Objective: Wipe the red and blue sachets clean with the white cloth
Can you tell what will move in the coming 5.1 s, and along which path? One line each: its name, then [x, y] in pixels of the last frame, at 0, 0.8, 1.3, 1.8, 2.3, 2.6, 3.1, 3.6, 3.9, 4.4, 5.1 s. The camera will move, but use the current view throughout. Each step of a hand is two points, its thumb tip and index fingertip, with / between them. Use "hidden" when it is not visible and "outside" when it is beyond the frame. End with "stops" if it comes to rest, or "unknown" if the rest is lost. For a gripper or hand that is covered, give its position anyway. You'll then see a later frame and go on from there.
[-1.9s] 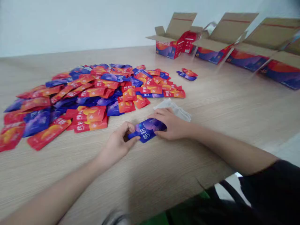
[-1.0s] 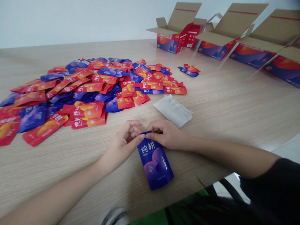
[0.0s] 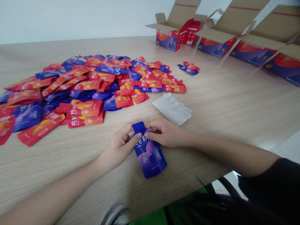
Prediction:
blue sachet: [149, 153] [143, 145] [142, 141] [139, 134] [139, 125] [140, 124] [144, 130] [145, 142] [146, 153] [149, 162] [153, 170]
left hand: [143, 134]/[141, 136] [144, 136]/[145, 130] [142, 135]/[142, 131] [138, 129]/[138, 132] [143, 139]/[140, 144] [145, 141]/[142, 144] [145, 139]/[144, 151] [145, 139]/[146, 150] [143, 135]/[142, 147] [145, 138]/[146, 149] [146, 139]/[142, 149]
right hand: [144, 137]/[146, 139] [142, 141]/[143, 142] [145, 146]/[147, 148] [144, 155]/[146, 154] [144, 142]/[145, 151] [144, 143]/[147, 152] [142, 141]/[159, 157] [143, 135]/[157, 150] [142, 139]/[155, 152] [142, 143]/[151, 150] [144, 142]/[152, 149]

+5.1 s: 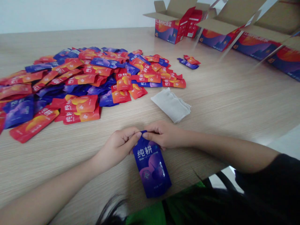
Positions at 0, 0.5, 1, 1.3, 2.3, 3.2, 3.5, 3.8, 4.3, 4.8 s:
blue sachet: [151, 166] [148, 157] [145, 152] [142, 147] [141, 137] [139, 134] [139, 134] [136, 133] [131, 127] [131, 129]
left hand: [143, 135]/[140, 145] [143, 134]/[141, 136] [143, 135]/[145, 137] [141, 134]/[144, 134] [143, 132]/[138, 139] [142, 132]/[134, 144] [142, 132]/[134, 142] [139, 130]/[134, 139] [136, 128]/[131, 148] [137, 129]/[134, 144]
right hand: [142, 138]/[149, 145] [142, 140]/[142, 143] [142, 139]/[143, 142] [141, 139]/[143, 142] [139, 139]/[142, 140] [141, 152]/[140, 152] [141, 152]/[140, 152] [138, 146]/[141, 149] [139, 140]/[136, 128] [140, 143]/[141, 142]

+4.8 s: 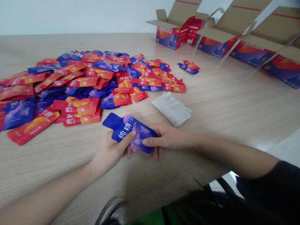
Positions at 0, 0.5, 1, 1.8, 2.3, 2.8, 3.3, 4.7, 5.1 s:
blue sachet: [133, 133] [134, 135] [137, 139] [138, 142] [137, 143] [137, 142] [136, 140] [150, 171] [147, 164]
left hand: [138, 133]/[135, 148] [140, 135]/[135, 149] [141, 140]/[135, 154] [143, 144]/[134, 147] [142, 144]/[135, 149] [142, 141]/[134, 147] [140, 136]/[134, 147] [142, 138]/[138, 153] [142, 139]/[134, 155]
right hand: [141, 147]/[142, 146] [142, 146]/[143, 145] [139, 146]/[142, 151] [141, 149]/[146, 155] [142, 148]/[149, 156] [143, 156]/[146, 154] [144, 153]/[146, 152] [142, 150]/[149, 150] [141, 146]/[147, 146]

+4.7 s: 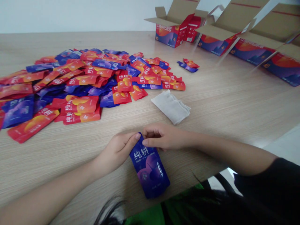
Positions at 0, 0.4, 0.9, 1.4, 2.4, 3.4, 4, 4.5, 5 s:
blue sachet: [150, 167] [146, 160] [144, 152] [140, 143] [134, 135] [131, 129] stops
left hand: [142, 136]/[138, 150] [141, 136]/[134, 152] [141, 137]/[142, 140] [141, 133]/[138, 135] [138, 131]/[131, 143] [130, 125]/[131, 140] [137, 128]/[134, 139] stops
right hand: [141, 147]/[148, 147] [140, 143]/[146, 143] [140, 144]/[142, 144] [140, 137]/[143, 141] [140, 149]/[137, 146] [141, 122]/[145, 141] [142, 124]/[149, 137] [138, 131]/[152, 144] [138, 133]/[151, 142]

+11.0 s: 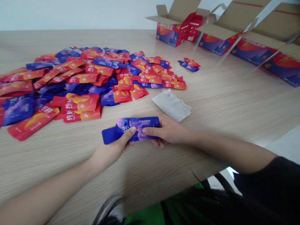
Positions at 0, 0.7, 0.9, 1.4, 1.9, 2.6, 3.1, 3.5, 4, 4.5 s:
right hand: [140, 134]/[153, 143] [140, 131]/[151, 141] [139, 132]/[152, 142] [140, 132]/[149, 139] [141, 130]/[149, 136] [141, 132]/[149, 137] [141, 132]/[150, 139] [141, 132]/[152, 141] [140, 134]/[153, 143] [140, 134]/[154, 144]

